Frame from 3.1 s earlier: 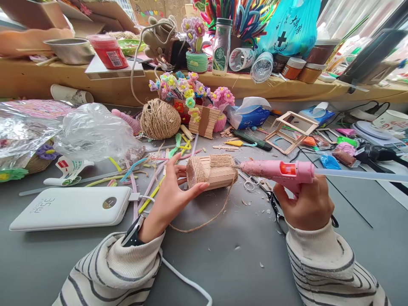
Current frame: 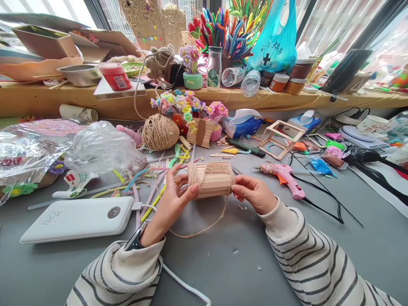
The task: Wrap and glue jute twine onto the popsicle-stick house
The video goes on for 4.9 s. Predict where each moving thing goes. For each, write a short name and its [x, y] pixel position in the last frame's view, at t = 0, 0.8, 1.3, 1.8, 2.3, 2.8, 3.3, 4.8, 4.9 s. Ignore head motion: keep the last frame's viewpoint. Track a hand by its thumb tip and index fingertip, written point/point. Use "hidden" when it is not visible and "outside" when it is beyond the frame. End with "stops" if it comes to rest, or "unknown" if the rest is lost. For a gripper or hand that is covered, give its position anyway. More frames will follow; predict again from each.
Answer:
strand of jute twine: [205, 229] [222, 200] [232, 204] [234, 216] [221, 181] [218, 180] [220, 189] stops
left hand: [197, 182]/[182, 165] [219, 211]/[220, 204] [221, 212]/[225, 214] [225, 227]/[224, 229] [207, 184]/[209, 185] [204, 181]/[205, 182] [205, 189]/[209, 191] [204, 192]/[207, 195] [204, 192]/[207, 194]
right hand: [231, 188]/[228, 186] [230, 185]/[231, 186] [231, 184]/[232, 184] [230, 184]/[229, 183] [231, 186]/[228, 180] [230, 186]/[229, 187] [233, 191]/[229, 191] [232, 184]/[234, 195] [232, 184]/[235, 195]

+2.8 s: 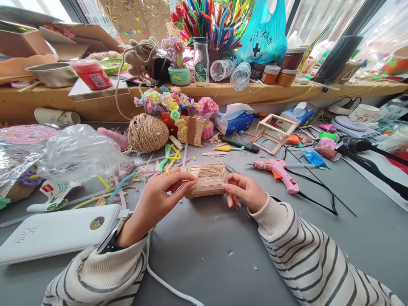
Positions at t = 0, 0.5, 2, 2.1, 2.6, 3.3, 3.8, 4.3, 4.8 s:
strand of jute twine: [209, 181] [211, 191] stops
left hand: [193, 183]/[196, 184] [196, 192]/[199, 193] [195, 194]/[198, 197] [195, 194]/[198, 197] [195, 194]/[197, 197] [193, 192]/[198, 190] [192, 191]/[198, 190] [194, 194]/[199, 190] [193, 195]/[201, 190]
right hand: [222, 186]/[222, 186] [225, 192]/[222, 191] [223, 185]/[228, 195] stops

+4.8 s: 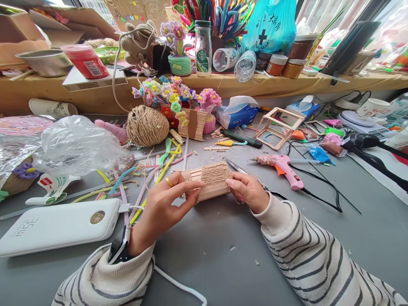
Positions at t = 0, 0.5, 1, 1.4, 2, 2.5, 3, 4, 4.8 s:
left hand: [194, 190]/[203, 185] [195, 187]/[191, 178] [197, 184]/[188, 176] [197, 184]/[179, 167] [200, 181]/[180, 164] [201, 184]/[179, 164] stops
right hand: [226, 179]/[232, 190] [226, 180]/[231, 190] [225, 180]/[231, 191] [226, 180]/[231, 190] [226, 181]/[231, 192] [222, 186]/[215, 183] stops

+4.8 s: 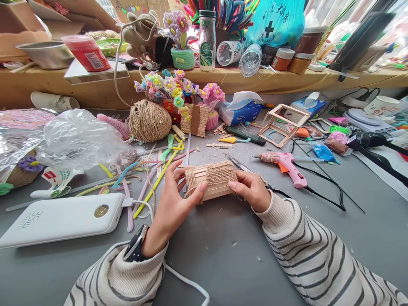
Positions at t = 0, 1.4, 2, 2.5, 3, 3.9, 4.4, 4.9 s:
left hand: [205, 183]/[183, 162] [212, 188]/[187, 161] stops
right hand: [228, 183]/[217, 179] [221, 187]/[214, 180] [224, 187]/[214, 182] [223, 188]/[213, 180] [219, 188]/[213, 181] [221, 185]/[213, 180] [224, 181]/[213, 178] [226, 181]/[215, 182]

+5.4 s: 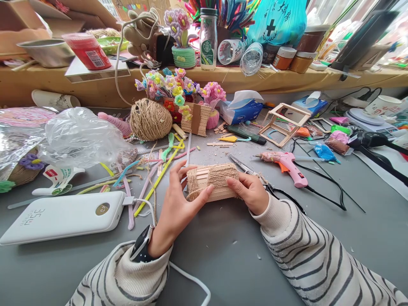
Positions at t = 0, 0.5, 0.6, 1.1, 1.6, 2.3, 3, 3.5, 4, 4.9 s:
right hand: [226, 179]/[216, 180] [225, 181]/[215, 177] [223, 183]/[214, 176] [224, 181]/[215, 177] [226, 178]/[217, 180] [261, 152]/[252, 165] [260, 167]/[258, 167] [235, 181]/[236, 185] [240, 177]/[238, 185] [271, 162]/[262, 164]

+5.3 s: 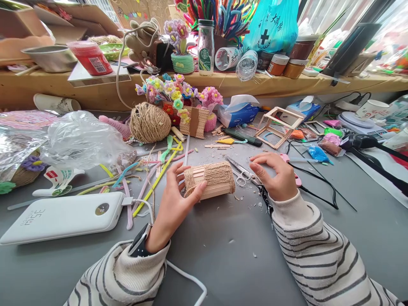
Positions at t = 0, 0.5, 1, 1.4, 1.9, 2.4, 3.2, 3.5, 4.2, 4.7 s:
right hand: [250, 164]/[253, 168] [256, 164]/[253, 165] [246, 168]/[244, 179] [245, 171]/[246, 166] [238, 181]/[245, 179] [245, 166]/[240, 180] [258, 158]/[255, 178] [267, 151]/[268, 173] [242, 181]/[247, 181] [248, 179]/[250, 179]

